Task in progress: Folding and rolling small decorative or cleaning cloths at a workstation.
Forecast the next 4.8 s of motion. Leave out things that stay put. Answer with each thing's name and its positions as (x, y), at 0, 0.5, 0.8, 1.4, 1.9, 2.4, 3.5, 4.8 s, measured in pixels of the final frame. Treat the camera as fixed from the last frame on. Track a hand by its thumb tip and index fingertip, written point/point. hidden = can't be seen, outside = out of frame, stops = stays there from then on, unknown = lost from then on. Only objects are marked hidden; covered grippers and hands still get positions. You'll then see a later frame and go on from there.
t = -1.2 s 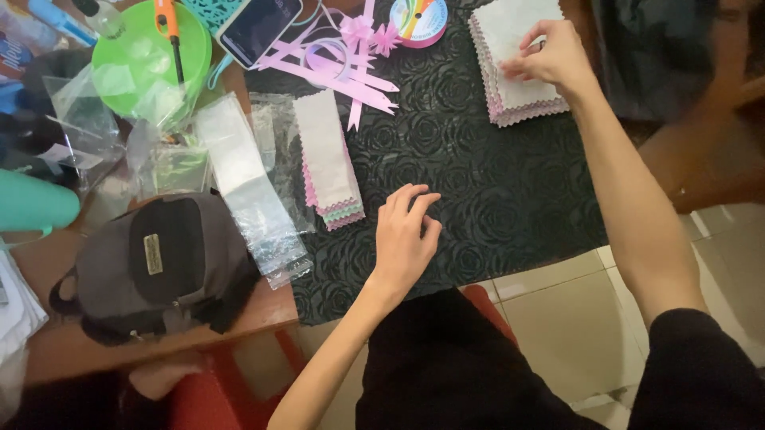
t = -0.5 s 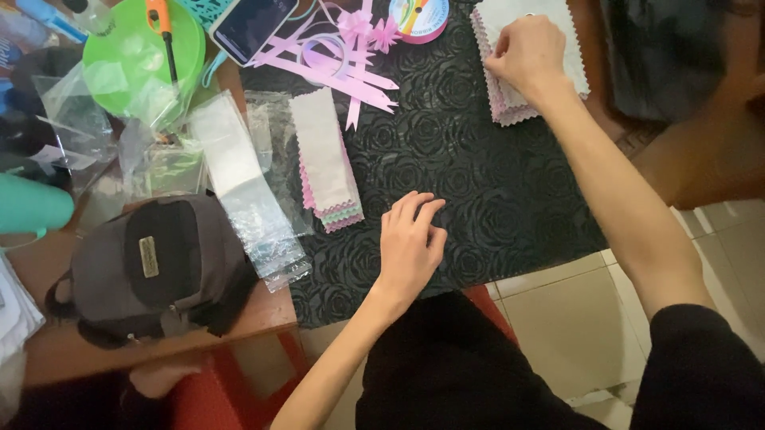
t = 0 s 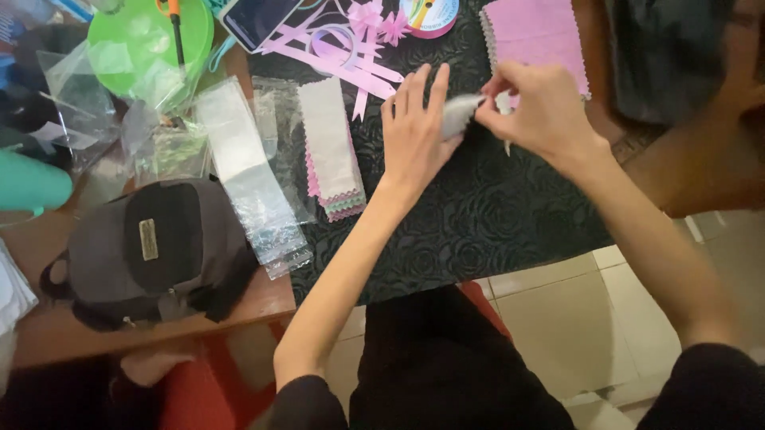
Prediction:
pink and white cloth with zigzag edges: (469, 112) (463, 107) (466, 163) (473, 188) (474, 176) (475, 176) (471, 175) (313, 132)
left hand: (456, 133)/(444, 68) (416, 110)/(426, 75) (456, 185)/(466, 159) (415, 214)/(424, 206) (417, 167)/(413, 164) (420, 161)/(418, 151) (427, 190)/(429, 184) (333, 180)/(344, 163)
right hand: (487, 103)/(492, 96) (501, 104)/(492, 94) (493, 182)/(496, 181) (524, 204)/(523, 197) (527, 161)/(525, 161) (524, 163)/(525, 163) (497, 201)/(523, 170) (320, 77)/(321, 84)

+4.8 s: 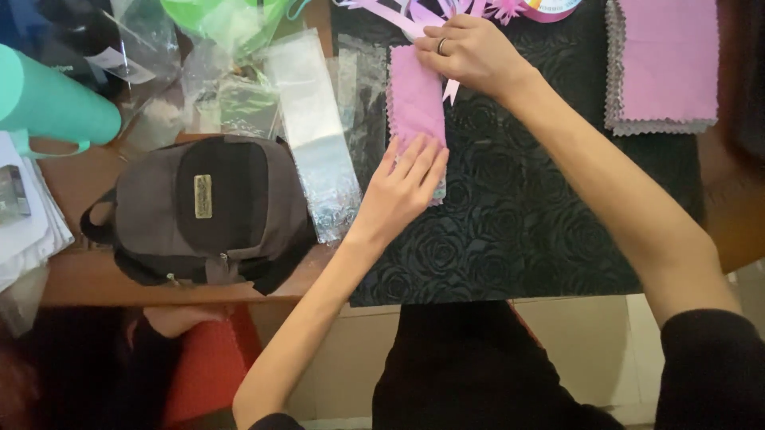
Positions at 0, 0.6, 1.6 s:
pink and white cloth with zigzag edges: (417, 110) (421, 113) (441, 122)
left hand: (428, 168)/(445, 151) (445, 204)/(452, 162) (496, 242)/(526, 219)
right hand: (425, 46)/(425, 54) (413, 122)/(393, 69) (620, 66)/(631, 74)

